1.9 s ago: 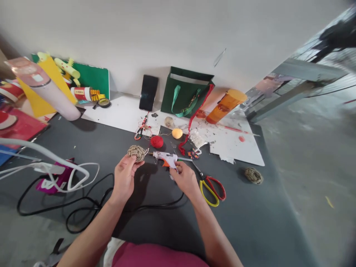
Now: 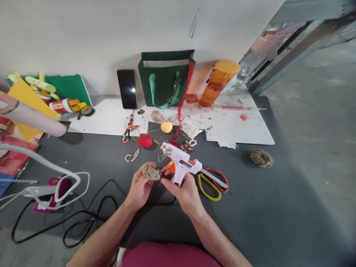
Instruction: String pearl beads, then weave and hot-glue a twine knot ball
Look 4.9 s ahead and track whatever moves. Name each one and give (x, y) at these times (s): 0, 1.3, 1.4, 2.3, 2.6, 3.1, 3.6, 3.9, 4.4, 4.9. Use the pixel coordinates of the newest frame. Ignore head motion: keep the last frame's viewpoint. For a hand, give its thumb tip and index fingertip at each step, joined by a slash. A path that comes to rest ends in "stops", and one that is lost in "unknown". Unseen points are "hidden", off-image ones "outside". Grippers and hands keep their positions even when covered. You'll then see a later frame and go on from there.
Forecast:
twine knot ball: (151, 172) (157, 180) (157, 180) (156, 175) (156, 177) (159, 181) stops
left hand: (154, 172)/(154, 168) (153, 182)/(158, 177) (153, 181)/(159, 176) (157, 175)/(163, 169) (161, 181)/(165, 171) (164, 187)/(168, 178) (158, 176)/(164, 170) (155, 173)/(164, 170) (155, 175)/(161, 168) (157, 176)/(161, 171)
right hand: (161, 178)/(164, 176) (163, 179)/(163, 173) (162, 178)/(163, 172) (163, 173)/(161, 167) (162, 174)/(161, 170) stops

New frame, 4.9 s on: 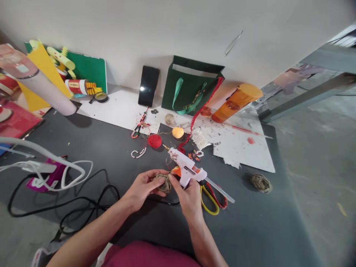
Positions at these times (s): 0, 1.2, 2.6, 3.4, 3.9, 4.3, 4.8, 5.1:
twine knot ball: (164, 183) (152, 169) stops
white hot glue gun: (187, 167) (185, 182) stops
left hand: (166, 178)/(168, 174) (149, 162)/(153, 159) (151, 164)/(155, 161) stops
right hand: (171, 174)/(170, 175) (179, 187)/(172, 194) (175, 186)/(176, 201) stops

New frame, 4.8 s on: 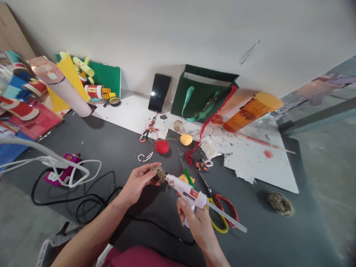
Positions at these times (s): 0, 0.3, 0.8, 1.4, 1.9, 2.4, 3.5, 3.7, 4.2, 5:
white hot glue gun: (188, 194) (189, 195) (193, 195) (197, 197) (196, 197) (196, 196) (198, 189) (197, 187) (190, 180) (193, 180)
left hand: (159, 171)/(161, 164) (159, 171)/(162, 165) (158, 170)/(162, 164) (158, 171)/(164, 169) (161, 175)/(158, 175) (160, 172)/(160, 173) (155, 167)/(159, 164) (155, 168)/(160, 165) (153, 167)/(158, 163) (153, 166)/(156, 163)
right hand: (179, 197)/(181, 212) (181, 197)/(182, 212) (183, 198)/(182, 210) (187, 199)/(184, 213) (185, 199)/(184, 213) (186, 199)/(184, 214) (195, 190)/(183, 195) (199, 187)/(185, 199) (184, 195)/(180, 185) (191, 192)/(185, 195)

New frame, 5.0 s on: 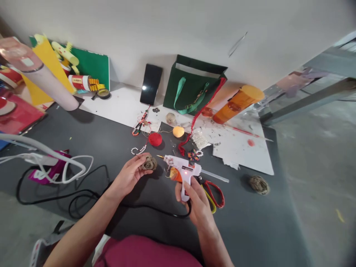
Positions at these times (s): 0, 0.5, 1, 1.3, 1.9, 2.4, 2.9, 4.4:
twine knot ball: (149, 163) (152, 167) (157, 172) (163, 179) (160, 180) (161, 179) (164, 177) (162, 176)
white hot glue gun: (185, 169) (184, 176) (185, 171) (181, 168) (182, 168) (184, 170) (187, 170) (192, 172)
left hand: (146, 158)/(150, 155) (150, 160)/(155, 157) (156, 163)/(160, 160) (163, 170)/(166, 166) (160, 170)/(166, 168) (161, 169)/(165, 165) (162, 178)/(163, 165) (161, 175)/(164, 165)
right hand: (184, 180)/(178, 183) (176, 184)/(170, 185) (169, 177)/(169, 175) (161, 176)/(165, 171) (163, 177)/(165, 172) (165, 176)/(166, 171) (168, 174)/(168, 169) (174, 173)/(171, 169)

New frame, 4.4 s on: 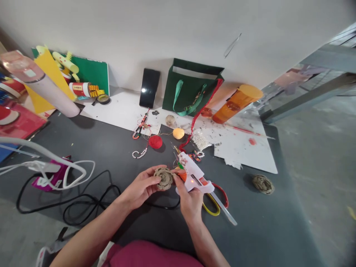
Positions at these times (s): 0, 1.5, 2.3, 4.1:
twine knot ball: (164, 179) (161, 188) (154, 172) (154, 172)
white hot glue gun: (194, 174) (182, 176) (191, 184) hidden
left hand: (163, 178)/(166, 168) (163, 181)/(165, 179) (151, 167)/(155, 165) (153, 167)/(152, 166)
right hand: (175, 175)/(172, 172) (167, 182)/(167, 176) (182, 189)/(178, 191) unknown

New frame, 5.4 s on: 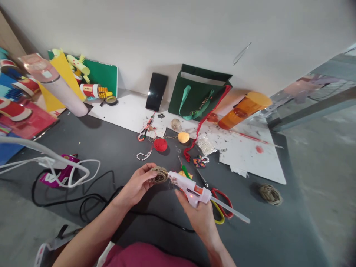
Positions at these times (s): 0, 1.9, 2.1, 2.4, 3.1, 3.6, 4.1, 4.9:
twine knot ball: (160, 175) (160, 177) (161, 178) (162, 180) (165, 192) (165, 189) (165, 186) (165, 185)
white hot glue gun: (191, 190) hidden (199, 189) (204, 188) (191, 186) (195, 185) (202, 183) (190, 177)
left hand: (158, 172)/(156, 168) (160, 174)/(158, 170) (160, 175)/(161, 167) (160, 176)/(163, 169) (167, 183)/(171, 182) (166, 182)/(169, 180) (164, 177)/(171, 175) (165, 179)/(170, 174)

